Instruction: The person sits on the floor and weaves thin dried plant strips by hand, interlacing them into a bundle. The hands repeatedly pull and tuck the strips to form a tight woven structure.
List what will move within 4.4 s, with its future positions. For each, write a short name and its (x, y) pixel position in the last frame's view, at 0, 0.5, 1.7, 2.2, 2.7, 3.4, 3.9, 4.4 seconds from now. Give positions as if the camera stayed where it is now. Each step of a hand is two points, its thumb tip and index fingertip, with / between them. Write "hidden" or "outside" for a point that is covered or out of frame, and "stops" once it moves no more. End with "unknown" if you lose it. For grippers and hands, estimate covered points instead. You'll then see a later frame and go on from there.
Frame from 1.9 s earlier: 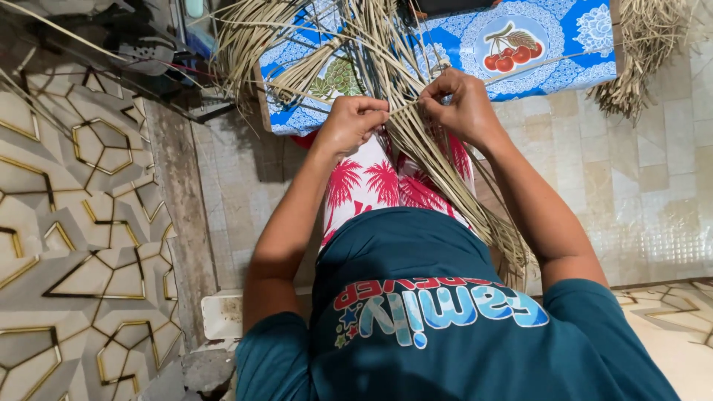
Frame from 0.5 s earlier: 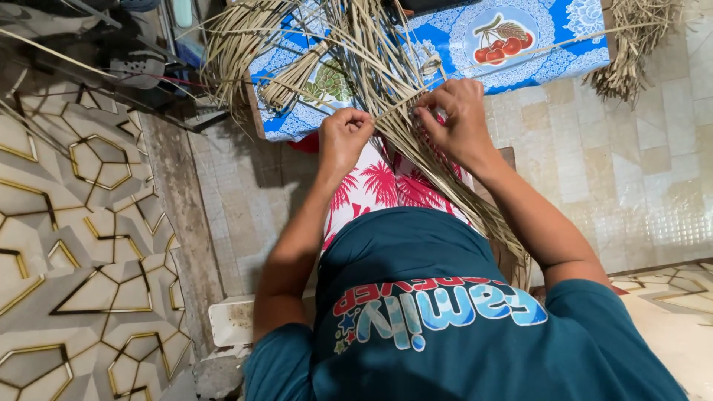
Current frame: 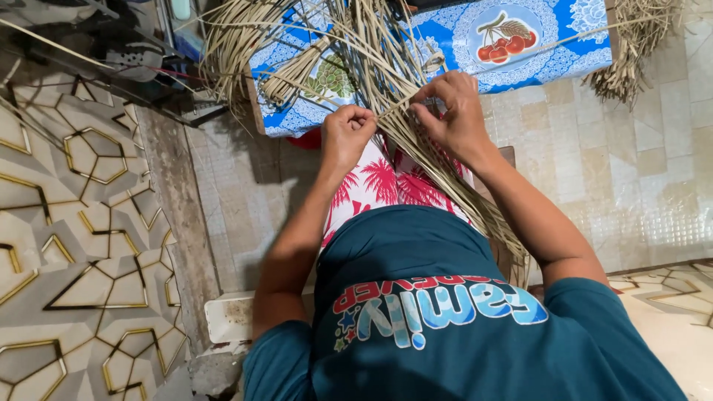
left hand: (373, 121)/(376, 121) (377, 118)/(380, 119) (387, 110)/(390, 114) (387, 113)/(390, 116) (389, 118)/(399, 113) (392, 113)/(392, 115) (384, 107)/(391, 103) (385, 107)/(388, 104)
right hand: (414, 105)/(421, 102) (423, 106)/(419, 95) (389, 119)/(389, 103) (389, 108)/(386, 99) (371, 97)/(384, 102) (389, 111)/(386, 106) (392, 105)/(388, 97) (391, 104)/(389, 97)

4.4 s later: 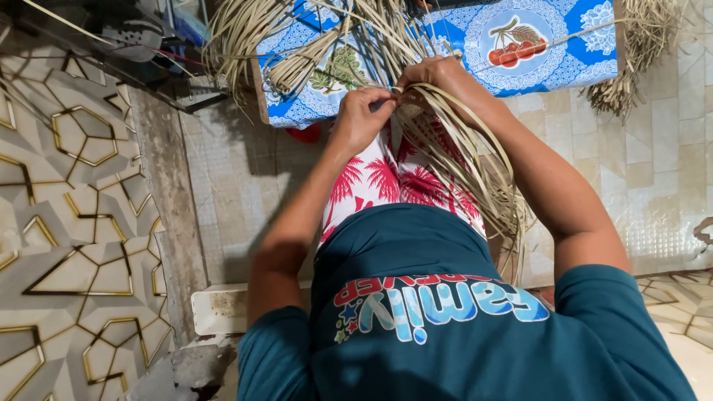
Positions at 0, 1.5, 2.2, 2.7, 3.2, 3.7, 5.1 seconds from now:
left hand: (395, 102)/(398, 99) (402, 114)/(403, 114) (403, 114)/(404, 114) (400, 116)/(401, 110) (400, 110)/(401, 110) (405, 111)/(407, 111) (399, 115)/(396, 120)
right hand: (401, 99)/(399, 92) (410, 130)/(407, 122) (407, 125)/(413, 110) (405, 116)/(412, 98) (408, 99)/(407, 98) (415, 98)/(407, 97) (404, 96)/(401, 89)

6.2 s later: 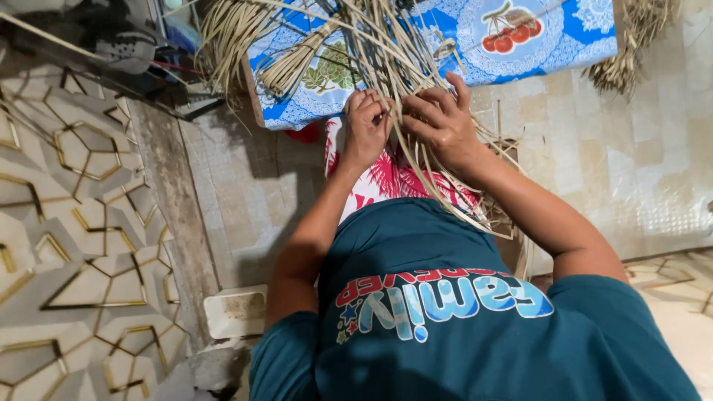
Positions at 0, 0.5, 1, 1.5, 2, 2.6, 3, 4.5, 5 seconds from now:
left hand: (395, 108)/(395, 111) (392, 109)/(397, 110) (393, 112)/(394, 114) (395, 115)/(394, 110) (396, 116)/(393, 111) (394, 116)/(393, 123) (395, 114)/(391, 127) (398, 116)/(403, 105) (402, 113)/(407, 112)
right hand: (396, 123)/(405, 118) (407, 131)/(406, 122) (399, 102)/(402, 96) (406, 89)/(407, 98) (406, 97)/(398, 96) (400, 99)/(402, 99) (413, 111)/(409, 107) (414, 102)/(403, 104) (409, 102)/(404, 101)

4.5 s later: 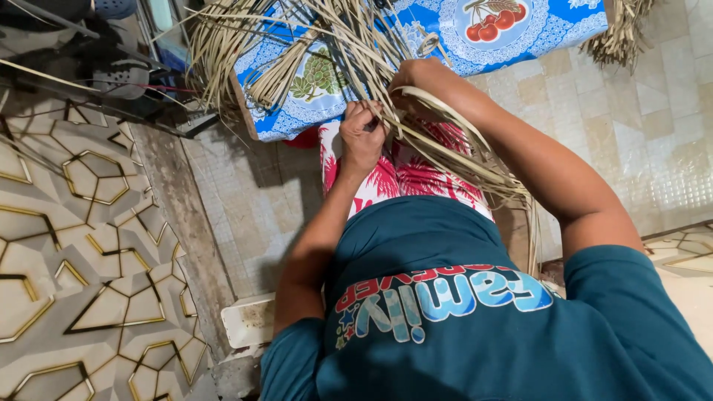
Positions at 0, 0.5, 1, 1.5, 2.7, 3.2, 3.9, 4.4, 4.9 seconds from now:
left hand: (387, 117)/(390, 106) (390, 114)/(395, 113) (390, 113)/(394, 115) (389, 116)/(393, 113) (387, 114)/(387, 112) (377, 116)/(382, 120) (389, 112)/(393, 114) (388, 103)/(387, 104) (390, 105)/(393, 108)
right hand: (402, 101)/(390, 104) (394, 102)/(389, 102) (392, 124)/(400, 125) (396, 110)/(394, 104) (399, 94)/(386, 98) (389, 111)/(389, 109) (393, 103)/(393, 94) (395, 83)/(387, 82) (399, 84)/(392, 88)

